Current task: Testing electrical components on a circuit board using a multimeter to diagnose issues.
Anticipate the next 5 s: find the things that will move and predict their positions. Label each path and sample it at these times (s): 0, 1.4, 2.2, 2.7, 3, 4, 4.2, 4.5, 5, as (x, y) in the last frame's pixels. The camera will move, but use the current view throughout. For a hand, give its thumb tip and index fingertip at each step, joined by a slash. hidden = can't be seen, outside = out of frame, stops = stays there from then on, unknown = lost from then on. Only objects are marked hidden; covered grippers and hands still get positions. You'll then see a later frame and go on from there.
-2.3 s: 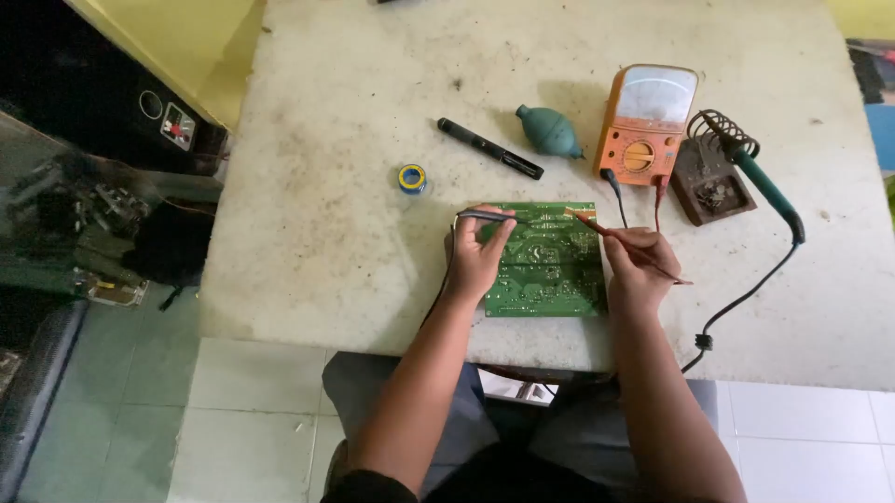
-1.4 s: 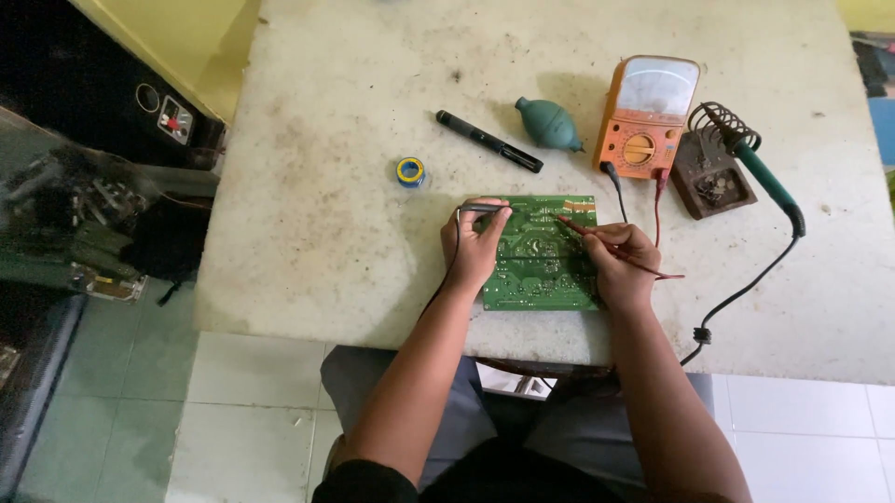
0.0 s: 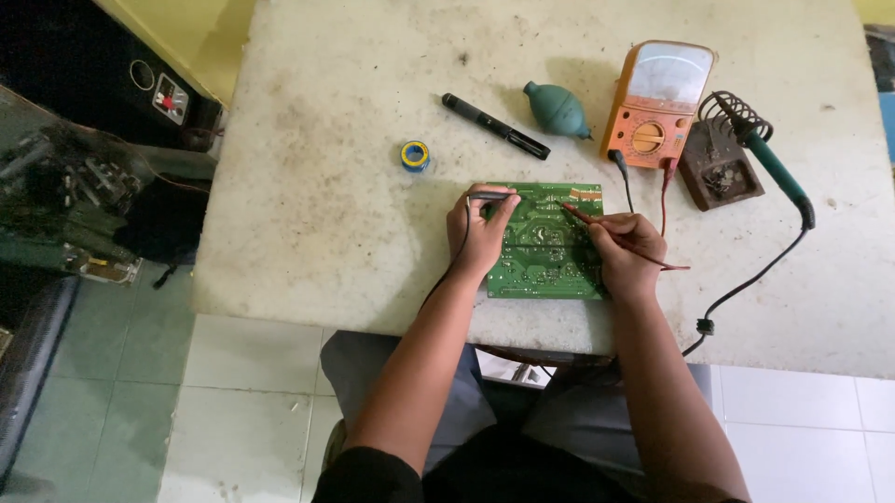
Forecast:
right hand: (589, 225)/(605, 231) (591, 225)/(607, 232) (592, 225)/(606, 231) (592, 224)/(607, 230) (591, 225)/(607, 231) (602, 230)/(616, 237) stops

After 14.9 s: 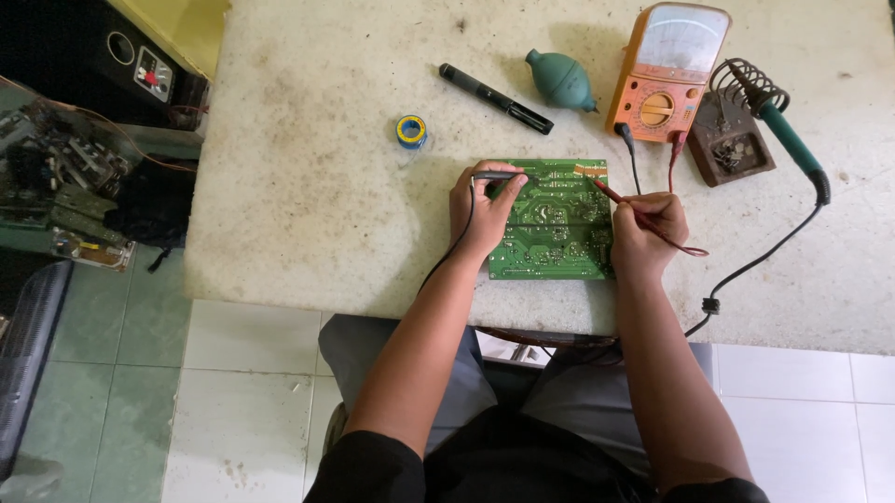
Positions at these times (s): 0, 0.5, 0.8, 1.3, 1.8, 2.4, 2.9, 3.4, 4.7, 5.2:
red multimeter probe: (621, 201) (621, 201) (620, 201) (622, 202) (630, 205) (629, 217) stops
right hand: (625, 206)/(634, 212) (626, 207)/(633, 213) (626, 206)/(635, 213) (627, 207)/(634, 212) (631, 210)/(643, 216) (625, 226)/(644, 230) stops

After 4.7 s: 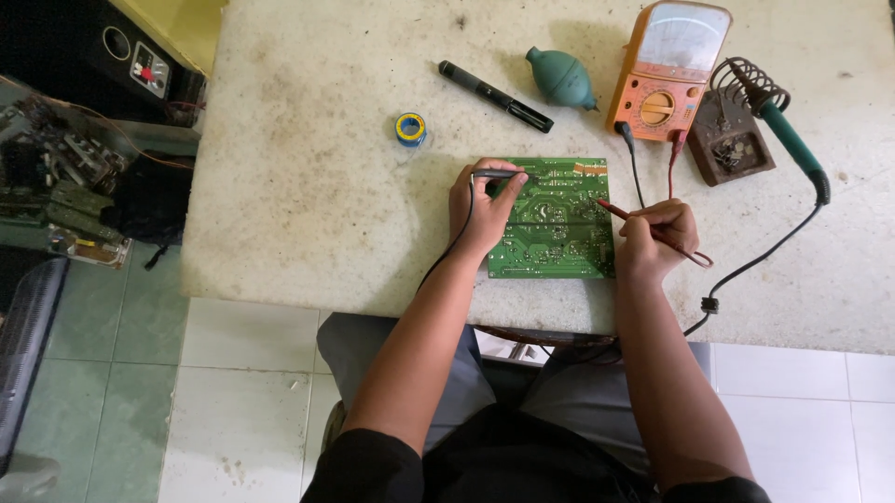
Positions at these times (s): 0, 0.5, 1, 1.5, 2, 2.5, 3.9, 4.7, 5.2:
red multimeter probe: (629, 219) (630, 219) (630, 218) (629, 218) (629, 218) (629, 218) (631, 219) (614, 272) (613, 270)
right hand: (628, 227)/(644, 230) (628, 228)/(645, 231) (628, 229)/(646, 231) (629, 228)/(646, 230) (630, 229)/(646, 230) (629, 228)/(646, 230) (628, 228)/(647, 230) (609, 276)/(618, 288) (619, 275)/(621, 285)

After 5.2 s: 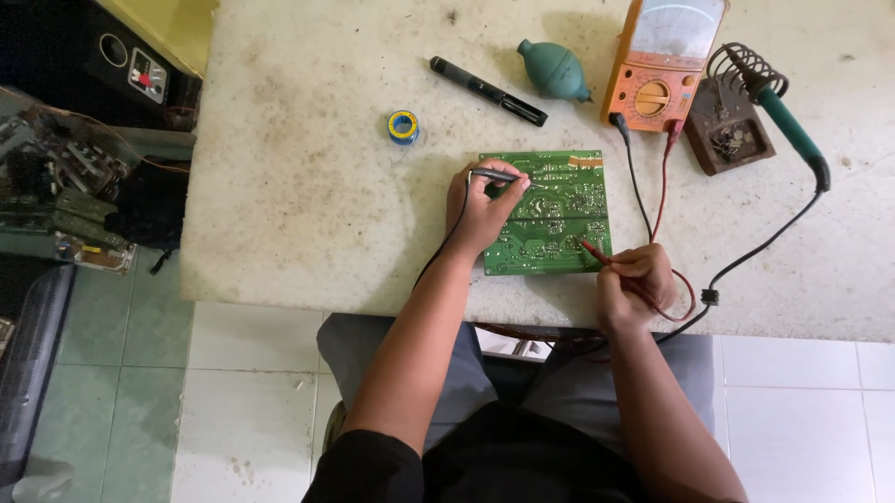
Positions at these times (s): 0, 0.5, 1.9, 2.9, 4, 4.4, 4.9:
red multimeter probe: (610, 264) (609, 263) (609, 265) (608, 262) (571, 257) stops
left hand: (529, 181)/(517, 180) (528, 180)/(516, 180) (530, 187)/(517, 187) (526, 204)/(518, 198) stops
right hand: (617, 269)/(619, 279) (615, 270)/(618, 280) (614, 270)/(617, 280) (614, 269)/(616, 277) (577, 259)/(571, 270) stops

